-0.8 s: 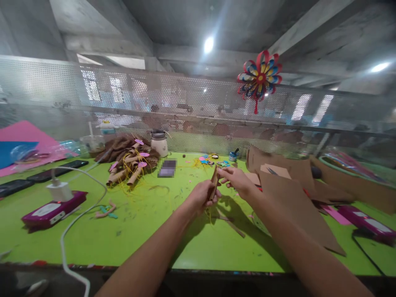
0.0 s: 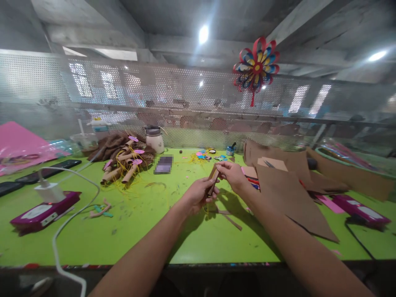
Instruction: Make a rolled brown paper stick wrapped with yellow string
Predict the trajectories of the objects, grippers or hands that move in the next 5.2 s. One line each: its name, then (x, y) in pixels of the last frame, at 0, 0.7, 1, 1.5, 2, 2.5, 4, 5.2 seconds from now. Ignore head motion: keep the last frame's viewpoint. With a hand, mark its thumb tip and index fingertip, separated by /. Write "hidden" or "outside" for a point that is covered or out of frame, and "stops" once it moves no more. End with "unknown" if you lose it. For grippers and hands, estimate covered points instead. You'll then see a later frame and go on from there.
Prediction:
rolled brown paper stick with yellow string: (212, 181) (211, 181) (211, 178) (214, 178) (202, 174) (197, 174) (205, 175) (206, 176)
blue hot glue gun: (253, 181) (253, 181) (253, 181) (253, 181) (253, 181) (253, 181) (241, 167) (239, 170)
left hand: (216, 180)/(220, 181) (212, 178)/(219, 185) (214, 180)/(217, 184) (215, 183)/(219, 185) (204, 177)/(207, 178) (199, 176)/(203, 176) (206, 180)/(210, 181) (207, 179)/(211, 182)
right hand: (216, 167)/(216, 167) (216, 166)/(215, 166) (216, 165)/(215, 165) (221, 162)/(218, 165) (232, 159)/(231, 166) (256, 159)/(254, 156) (233, 163)/(232, 174) (231, 166)/(235, 179)

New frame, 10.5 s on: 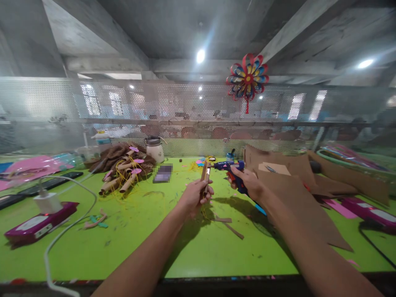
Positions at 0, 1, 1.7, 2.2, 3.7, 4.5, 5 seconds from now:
rolled brown paper stick with yellow string: (205, 178) (204, 178) (205, 178) (211, 179) (213, 188) (212, 191) (212, 191)
blue hot glue gun: (235, 168) (245, 164) (237, 184) (250, 192) stops
left hand: (207, 181)/(211, 183) (206, 181)/(211, 183) (207, 182)/(211, 185) (212, 186)/(215, 189) (215, 184)/(218, 193) (215, 190)/(214, 195) (214, 191)/(214, 195)
right hand: (232, 168)/(230, 176) (238, 164)/(239, 173) (243, 192)/(243, 186) (205, 177)/(211, 173) (213, 179)/(214, 169) (217, 177)/(216, 172) (219, 178)/(217, 174)

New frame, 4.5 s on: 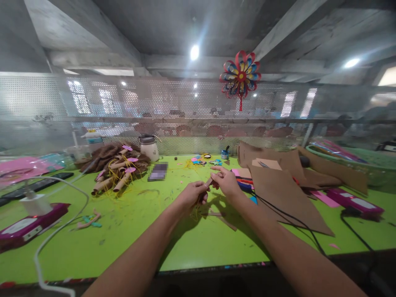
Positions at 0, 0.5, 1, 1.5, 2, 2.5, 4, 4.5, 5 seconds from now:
rolled brown paper stick with yellow string: (206, 187) (206, 187) (203, 190) (206, 191) (207, 198) (191, 179) (185, 177) (183, 180) (182, 179)
left hand: (209, 186)/(209, 191) (208, 188)/(208, 191) (207, 185)/(208, 191) (210, 188)/(214, 193) (211, 186)/(214, 190) (188, 168)/(195, 168) (183, 167)/(188, 167) (184, 170)/(185, 170) (184, 170)/(184, 170)
right hand: (211, 174)/(210, 169) (213, 174)/(211, 171) (206, 179)/(208, 169) (212, 175)/(208, 170) (209, 176)/(206, 173) (199, 188)/(197, 195) (194, 191)/(193, 200) (193, 197)/(194, 206) (192, 199)/(194, 208)

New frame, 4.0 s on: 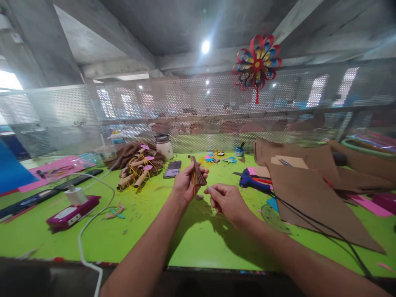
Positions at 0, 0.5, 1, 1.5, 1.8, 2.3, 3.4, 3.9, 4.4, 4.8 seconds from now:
rolled brown paper stick with yellow string: (197, 174) (195, 177) (194, 176) (185, 172) (189, 173) (199, 176) (203, 175) (203, 172) (198, 173) (197, 173)
blue hot glue gun: (251, 181) (251, 181) (251, 181) (251, 181) (251, 181) (251, 181) (251, 181) (249, 180) (249, 177) (246, 153)
left hand: (195, 164)/(199, 164) (196, 168)/(196, 168) (196, 167)/(195, 168) (185, 163)/(186, 163) (188, 163)/(191, 163) (197, 166)/(201, 167) (203, 170)/(208, 167) (202, 167)/(207, 164) (196, 166)/(201, 164) (194, 166)/(198, 163)
right hand: (206, 190)/(205, 198) (205, 195)/(207, 204) (204, 197)/(206, 206) (195, 218)/(198, 232) (214, 201)/(217, 209) (217, 184)/(213, 186) (229, 171)/(229, 172) (259, 181)/(270, 185) (253, 183)/(256, 178) (245, 165)/(245, 168)

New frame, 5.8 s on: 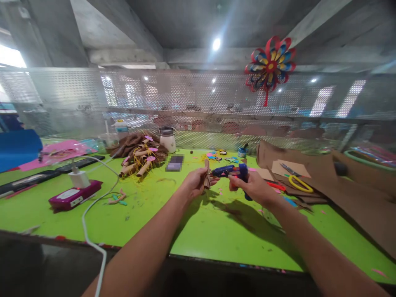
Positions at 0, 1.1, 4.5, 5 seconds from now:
right hand: (230, 178)/(232, 189) (230, 179)/(237, 192) (230, 180)/(238, 195) (231, 182)/(238, 197)

